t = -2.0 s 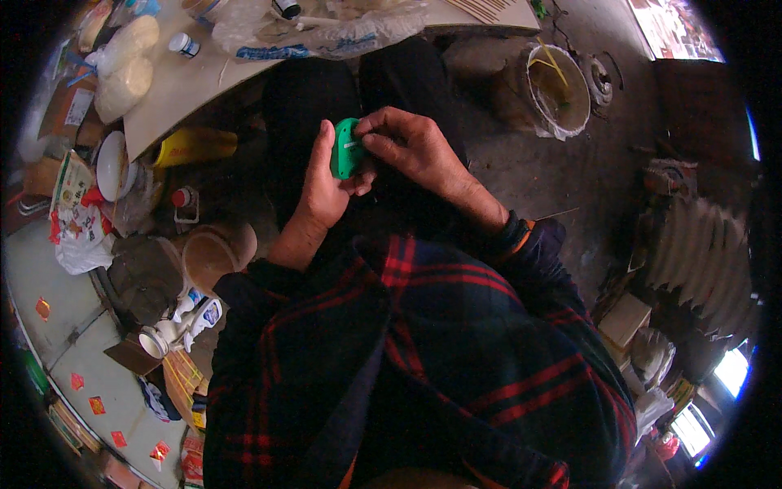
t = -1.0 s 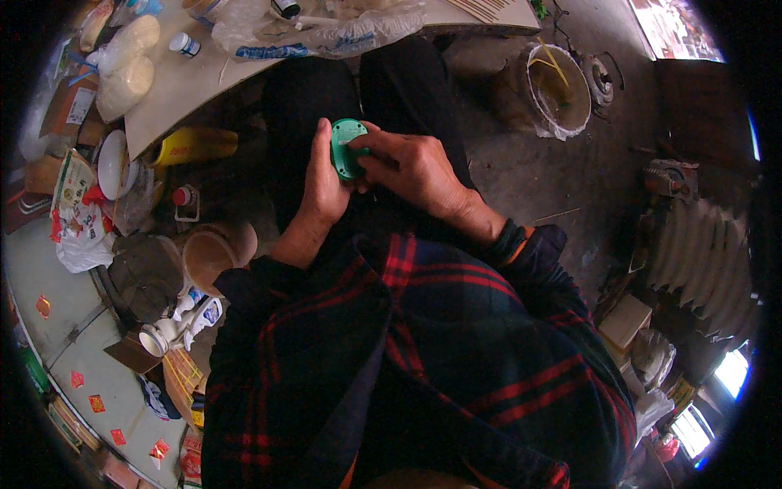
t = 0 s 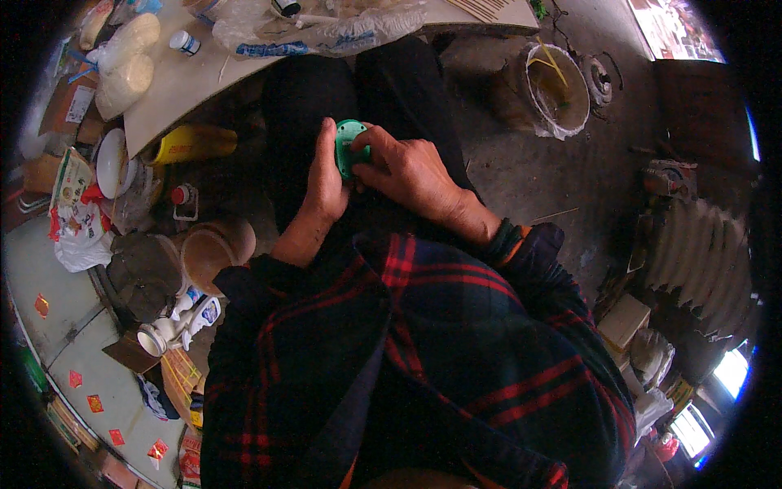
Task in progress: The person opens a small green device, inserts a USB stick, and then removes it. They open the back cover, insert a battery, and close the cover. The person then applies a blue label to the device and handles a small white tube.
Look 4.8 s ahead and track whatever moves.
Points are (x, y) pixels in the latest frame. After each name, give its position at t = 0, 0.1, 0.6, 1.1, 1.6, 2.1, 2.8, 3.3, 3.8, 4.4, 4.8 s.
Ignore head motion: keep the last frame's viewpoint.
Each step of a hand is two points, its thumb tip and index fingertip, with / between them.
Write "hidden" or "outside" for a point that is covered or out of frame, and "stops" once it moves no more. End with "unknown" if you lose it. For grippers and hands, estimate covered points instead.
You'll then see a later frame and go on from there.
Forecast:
green glucose meter: (351, 148) (352, 149) (351, 147) (350, 146) (351, 145) (350, 146) (353, 151) (356, 154) (363, 152) (382, 156) (372, 141)
small green battery cover: (354, 158) (356, 158) (357, 157) (355, 158) (355, 156) (356, 156) (357, 159) (360, 161) (387, 146) (421, 150) (424, 148)
left hand: (319, 123)/(362, 130) (320, 125)/(362, 133) (318, 125)/(363, 130) (319, 122)/(365, 127) (317, 121)/(363, 126) (320, 119)/(364, 127) (329, 120)/(370, 141) (342, 121)/(372, 148) (336, 119)/(380, 138) (408, 170)/(377, 108) (387, 145)/(379, 120)
right hand: (360, 171)/(363, 143) (358, 174)/(365, 145) (359, 173)/(362, 140) (359, 173)/(364, 142) (360, 173)/(361, 135) (360, 169)/(363, 141) (365, 165)/(369, 157) (367, 167)/(370, 161) (391, 145)/(389, 138) (427, 145)/(431, 131) (426, 138)/(432, 127)

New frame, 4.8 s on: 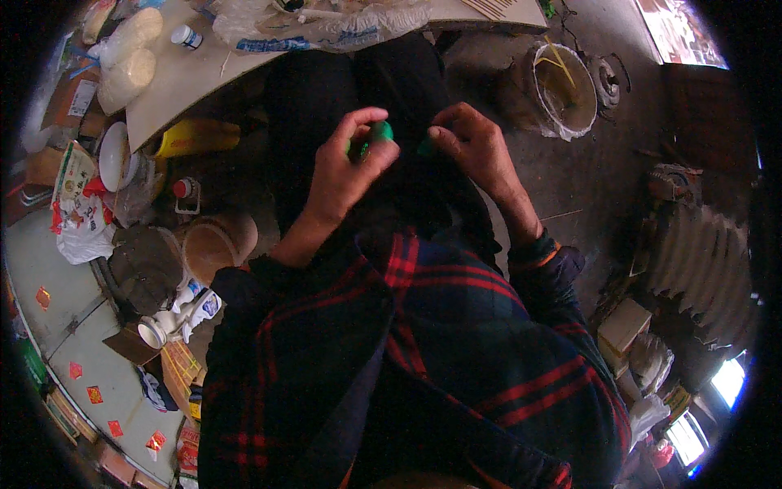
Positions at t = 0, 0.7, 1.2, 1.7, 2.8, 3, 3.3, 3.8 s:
green glucose meter: (374, 138) (358, 145) (358, 151) (360, 152) (368, 161) (369, 161) (363, 158) (373, 172)
silver coin battery: hidden (358, 159) (360, 163) (366, 162) (417, 134) (415, 134) (414, 136) (418, 131)
left hand: (389, 143)/(381, 117) (326, 118)/(380, 129) (328, 122)/(379, 128) (330, 119)/(385, 132) (335, 120)/(404, 146) (333, 119)/(402, 149) (328, 115)/(398, 144) (341, 123)/(410, 166)
right hand: (429, 136)/(435, 125) (377, 172)/(369, 154) (376, 170)/(378, 152) (377, 162)/(379, 149) (429, 129)/(425, 125) (427, 132)/(422, 129) (427, 135)/(420, 133) (430, 129)/(426, 128)

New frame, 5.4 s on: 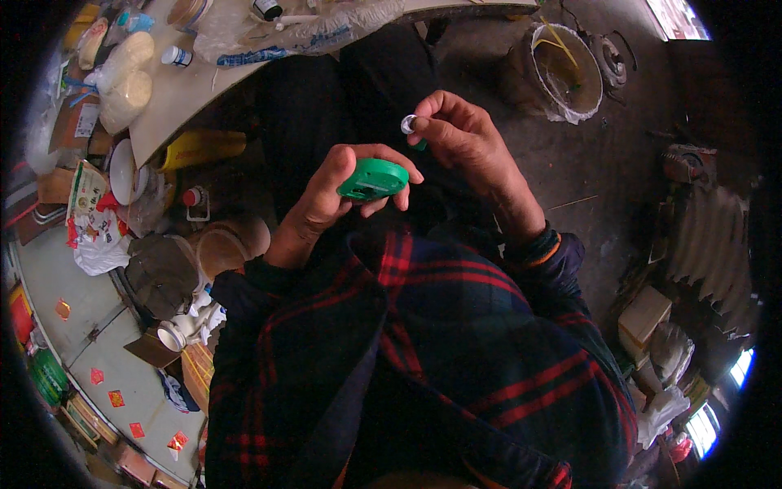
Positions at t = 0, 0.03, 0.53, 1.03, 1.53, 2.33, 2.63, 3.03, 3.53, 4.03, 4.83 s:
green glucose meter: (373, 180) (373, 180) (372, 167) (368, 152) (371, 150) (369, 152) (368, 149) (365, 152) (362, 151) (371, 159) (372, 153)
silver coin battery: (409, 123) (409, 123) (413, 121) (378, 154) (373, 160) (367, 164) (364, 165) (362, 164) (359, 162) (368, 173) hidden
left hand: (340, 143)/(413, 178) (339, 140)/(413, 178) (341, 118)/(408, 162) (341, 113)/(392, 135) (349, 115)/(388, 143) (351, 120)/(390, 144) (341, 121)/(387, 135) (336, 121)/(383, 135) (331, 117)/(387, 132) (343, 127)/(388, 138) (387, 157)/(373, 110)
right hand: (421, 122)/(416, 120) (421, 122)/(416, 119) (424, 120)/(419, 119) (393, 152)/(392, 150) (384, 160)/(389, 152) (381, 168)/(387, 159) (391, 184)/(378, 168) (393, 188)/(371, 167) (396, 161)/(401, 126) (378, 175)/(383, 121) (422, 133)/(425, 123)

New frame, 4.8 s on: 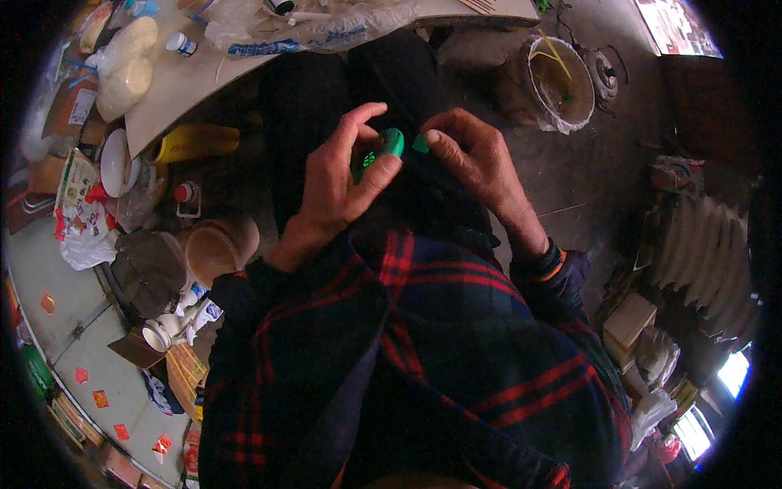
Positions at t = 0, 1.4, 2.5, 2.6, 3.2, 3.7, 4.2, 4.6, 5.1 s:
green glucose meter: (380, 152) (360, 145) (386, 155) (390, 159) (384, 150) (371, 156) stops
small green battery cover: (422, 143) hidden hidden hidden (422, 143) (377, 159) (376, 161) (373, 166) (372, 173)
silver coin battery: hidden (357, 156) hidden hidden hidden (369, 171) hidden hidden hidden
left hand: (396, 156)/(381, 110) (331, 111)/(387, 128) (413, 172)/(394, 120) (418, 177)/(394, 116) (387, 139)/(394, 131) (352, 121)/(393, 152) stops
right hand: (428, 135)/(430, 126) (411, 154)/(413, 150) (427, 145)/(435, 135) (427, 145)/(434, 136) (431, 140)/(434, 133) (390, 159)/(392, 151) (389, 158)/(390, 152) (385, 165)/(389, 154) (385, 164)/(395, 151)

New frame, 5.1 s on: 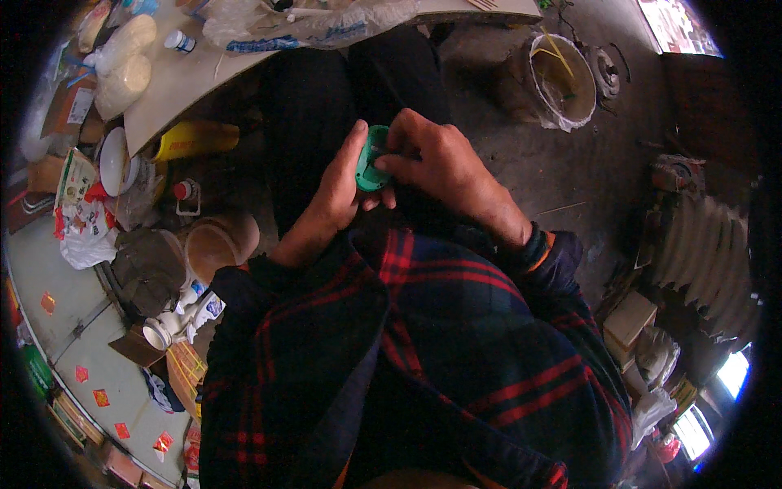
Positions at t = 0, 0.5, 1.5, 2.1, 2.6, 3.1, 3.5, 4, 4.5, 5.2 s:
green glucose meter: (371, 159) (374, 165) (356, 142) (371, 135) (374, 125) (377, 126) (362, 122) (357, 115) (344, 118) (344, 118)
small white vial with blue label: (180, 42) (180, 42) (180, 42) (180, 42) (180, 42) (180, 42) (180, 42) (180, 42) (180, 42) (225, 91)
left hand: (356, 122)/(391, 148) (360, 128)/(394, 157) (345, 120)/(368, 122) (352, 117)/(374, 111) (343, 115)/(376, 107) (361, 120)/(383, 109) (366, 126)/(362, 96) (370, 131)/(357, 87) (207, 76)/(184, 63) (248, 87)/(211, 81)
right hand: (385, 162)/(396, 148) (385, 172)/(391, 162) (448, 112)/(422, 101) (409, 31)/(390, 20) outside outside outside (275, 10)/outside (291, 7)/outside (313, 102)/(305, 68)

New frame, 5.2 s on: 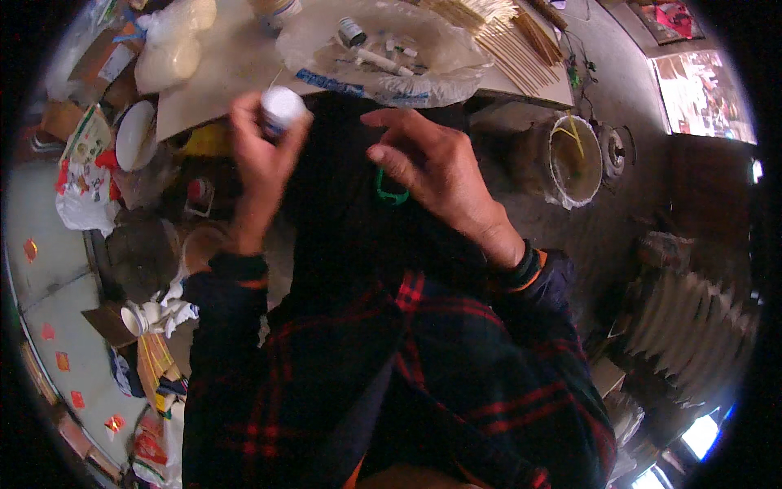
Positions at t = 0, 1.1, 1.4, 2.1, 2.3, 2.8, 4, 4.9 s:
small white vial with blue label: (280, 112) (373, 216) (386, 222) (387, 252) (378, 244) (382, 251) (373, 253) (387, 243)
left hand: (301, 115)/(265, 96) (387, 244)/(383, 235) (398, 249)/(400, 230) (403, 281)/(402, 259) (397, 278)/(401, 257) (396, 279)/(406, 254) (379, 282)/(398, 240) (395, 268)/(402, 254)
right hand: (374, 160)/(373, 123) (385, 233)/(378, 196) (383, 229)/(393, 206) (411, 218)/(406, 215) (408, 254)/(398, 236) (410, 271)/(405, 258) (404, 278)/(396, 265) (412, 253)/(408, 247)

